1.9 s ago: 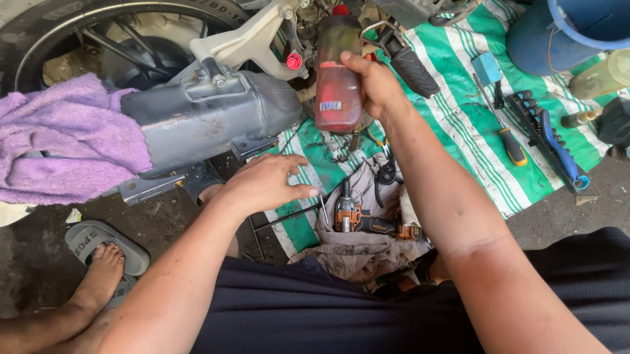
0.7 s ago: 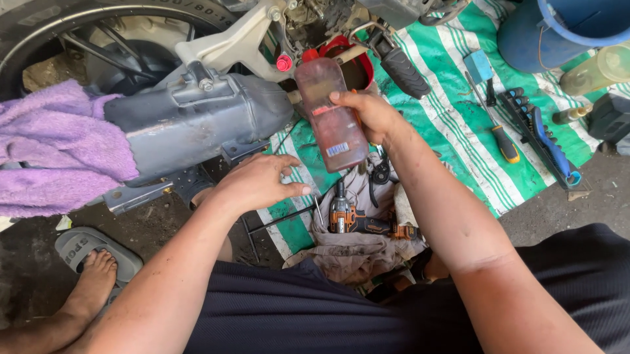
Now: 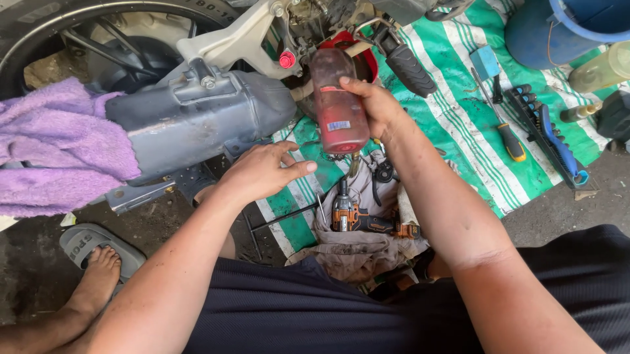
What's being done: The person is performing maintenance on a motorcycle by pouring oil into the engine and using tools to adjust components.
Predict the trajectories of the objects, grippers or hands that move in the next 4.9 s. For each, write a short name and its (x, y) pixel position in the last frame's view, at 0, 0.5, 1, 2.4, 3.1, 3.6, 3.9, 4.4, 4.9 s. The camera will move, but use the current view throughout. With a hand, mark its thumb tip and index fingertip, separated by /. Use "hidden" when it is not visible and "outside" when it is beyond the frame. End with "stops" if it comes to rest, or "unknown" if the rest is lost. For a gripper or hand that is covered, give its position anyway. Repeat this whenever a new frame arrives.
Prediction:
translucent plastic bottle with red cap: (339, 100) (344, 108) (373, 114) (308, 147) (317, 141) (333, 107) (329, 57) (326, 100) (300, 138)
orange-handled brush: hidden hidden (399, 105) (367, 52) (379, 114) (365, 121) (364, 117) (385, 92) (320, 36)
left hand: (313, 162)/(296, 147) (318, 166)/(302, 147) (334, 161)/(314, 146) (318, 169)/(305, 135) (337, 160)/(312, 131) (348, 86)/(336, 98) (340, 31)/(333, 40) (336, 90)/(327, 87) (317, 156)/(298, 124)
right hand: (339, 80)/(333, 91) (346, 91)/(344, 100) (371, 109)/(373, 107) (360, 68)/(368, 81) (363, 125)/(371, 124) (354, 130)/(354, 126) (358, 122)/(355, 124) (375, 89)/(371, 88) (319, 46)/(323, 26)

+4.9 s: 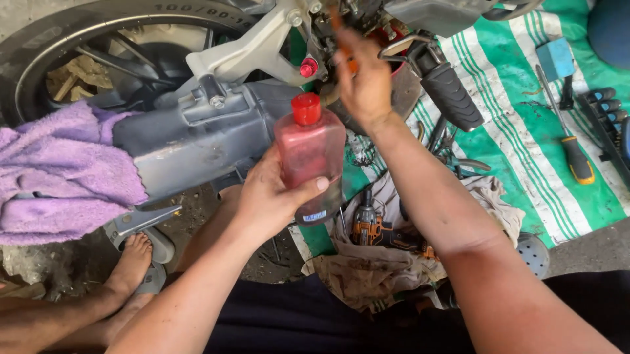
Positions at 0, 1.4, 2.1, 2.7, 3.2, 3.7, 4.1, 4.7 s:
translucent plastic bottle with red cap: (310, 160) (306, 170) (298, 168) (291, 167) (296, 155) (285, 155) (285, 151) (289, 148)
orange-handled brush: (342, 39) (348, 31) (329, 37) (350, 19) (363, 5) (366, 2) stops
left hand: (326, 183)/(309, 144) (311, 198)/(297, 157) (302, 197)/(289, 155) (299, 196)/(284, 147) (301, 192)/(286, 150) (289, 192)/(278, 151) (288, 191)/(278, 147) (292, 188)/(282, 142)
right hand: (340, 51)/(345, 28) (336, 36)/(338, 17) (325, 35)/(328, 16) (337, 35)/(341, 17) (360, 7)/outside (368, 1)/outside (366, 15)/(358, 0) (360, 5)/outside

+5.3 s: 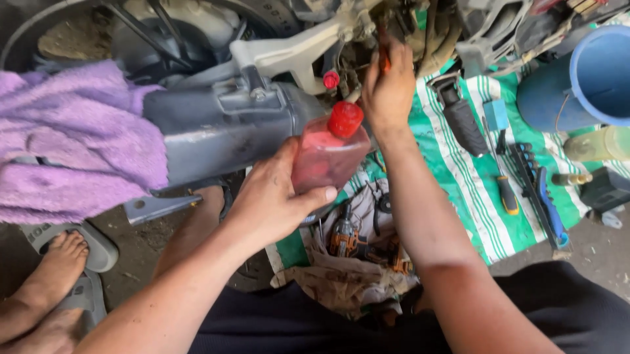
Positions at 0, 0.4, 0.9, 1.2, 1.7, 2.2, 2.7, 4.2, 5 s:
translucent plastic bottle with red cap: (330, 157) (323, 169) (327, 165) (327, 163) (332, 162) (338, 170) (335, 170) (338, 169) (351, 171)
orange-handled brush: (384, 51) (379, 59) (382, 57) (362, 71) (354, 78) (365, 84) (378, 83) (388, 88) (357, 70)
left hand: (331, 193)/(317, 152) (329, 194)/(311, 147) (333, 191)/(317, 146) (335, 190)/(321, 146) (339, 191)/(325, 149) (343, 198)/(323, 159) (339, 196)/(324, 149) (351, 192)/(336, 162) (361, 189)/(351, 156)
right hand: (379, 57)/(383, 41) (374, 66)/(377, 49) (372, 66)/(374, 48) (366, 67)/(366, 52) (351, 80)/(353, 65) (357, 98)/(362, 78) (367, 85)/(376, 68) (382, 98)/(384, 91) (363, 72)/(356, 65)

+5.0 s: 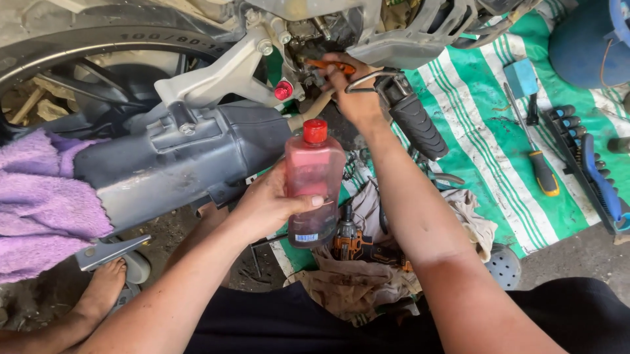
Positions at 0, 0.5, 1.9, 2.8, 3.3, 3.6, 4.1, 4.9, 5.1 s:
translucent plastic bottle with red cap: (314, 184) (323, 190) (330, 164) (313, 187) (315, 189) (315, 186) (316, 186) (316, 185) (320, 191)
orange-handled brush: (327, 66) (324, 64) (321, 59) (320, 72) (316, 69) (302, 75) (308, 68) (325, 65) (324, 75)
left hand: (322, 203)/(317, 166) (330, 207)/(326, 171) (336, 161)/(331, 146) (325, 211)/(313, 165) (326, 211)/(316, 166) (327, 213)/(314, 177) (329, 212)/(315, 166) (327, 209)/(314, 160) (329, 212)/(316, 172)
right hand: (333, 68)/(327, 60) (334, 62)/(323, 64) (348, 78)/(335, 76) (314, 78)/(310, 64) (310, 76)/(310, 60) (296, 80)/(303, 64) (304, 77)/(311, 62) (323, 73)/(326, 65) (325, 81)/(325, 67)

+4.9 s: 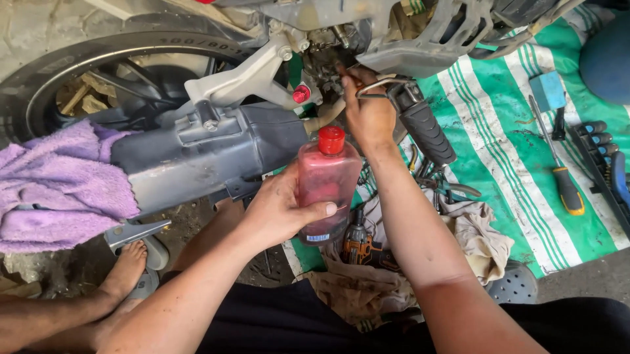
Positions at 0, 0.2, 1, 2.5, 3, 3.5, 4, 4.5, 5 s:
translucent plastic bottle with red cap: (327, 187) (330, 193) (332, 186) (315, 208) (294, 212) (285, 215) (305, 200) (336, 177) (334, 180)
orange-handled brush: (345, 74) (343, 83) (362, 71) hidden hidden hidden hidden hidden (366, 66)
left hand: (335, 210)/(327, 163) (337, 213)/(328, 174) (336, 218)/(323, 182) (303, 245)/(303, 210) (283, 245)/(283, 203) (277, 247)/(282, 200) (308, 227)/(308, 179) (346, 196)/(337, 164) (344, 196)/(339, 166)
right hand: (342, 81)/(345, 74) (344, 88)/(344, 76) (362, 84)/(363, 95) (385, 77)/(382, 57) (379, 52)/(381, 40) (368, 62)/(370, 41) (394, 55)/(379, 46) (358, 68)/(348, 63) (390, 83)/(372, 74)

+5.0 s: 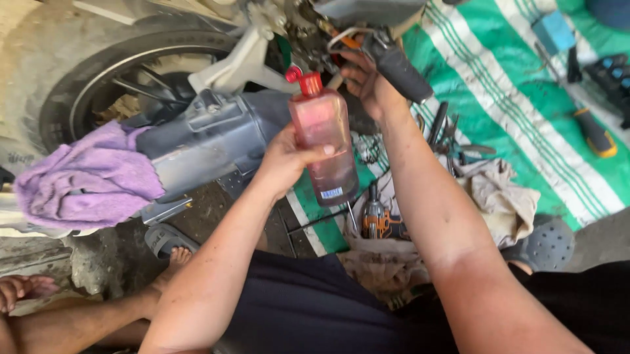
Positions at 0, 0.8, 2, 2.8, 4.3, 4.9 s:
translucent plastic bottle with red cap: (324, 143) (320, 132) (318, 129) (317, 135) (303, 143) (306, 143)
orange-handled brush: (345, 40) (315, 15) (335, 17) (333, 28) (321, 37) (328, 71)
left hand: (335, 155)/(328, 131) (332, 132)/(322, 116) (330, 130)/(320, 114) (323, 125)/(320, 118) (309, 145)/(308, 129) (318, 152)/(310, 136)
right hand: (369, 50)/(352, 47) (332, 28)/(326, 20) (346, 32)/(344, 23) (350, 32)/(339, 30) (327, 41)/(329, 30) (327, 76)/(327, 64)

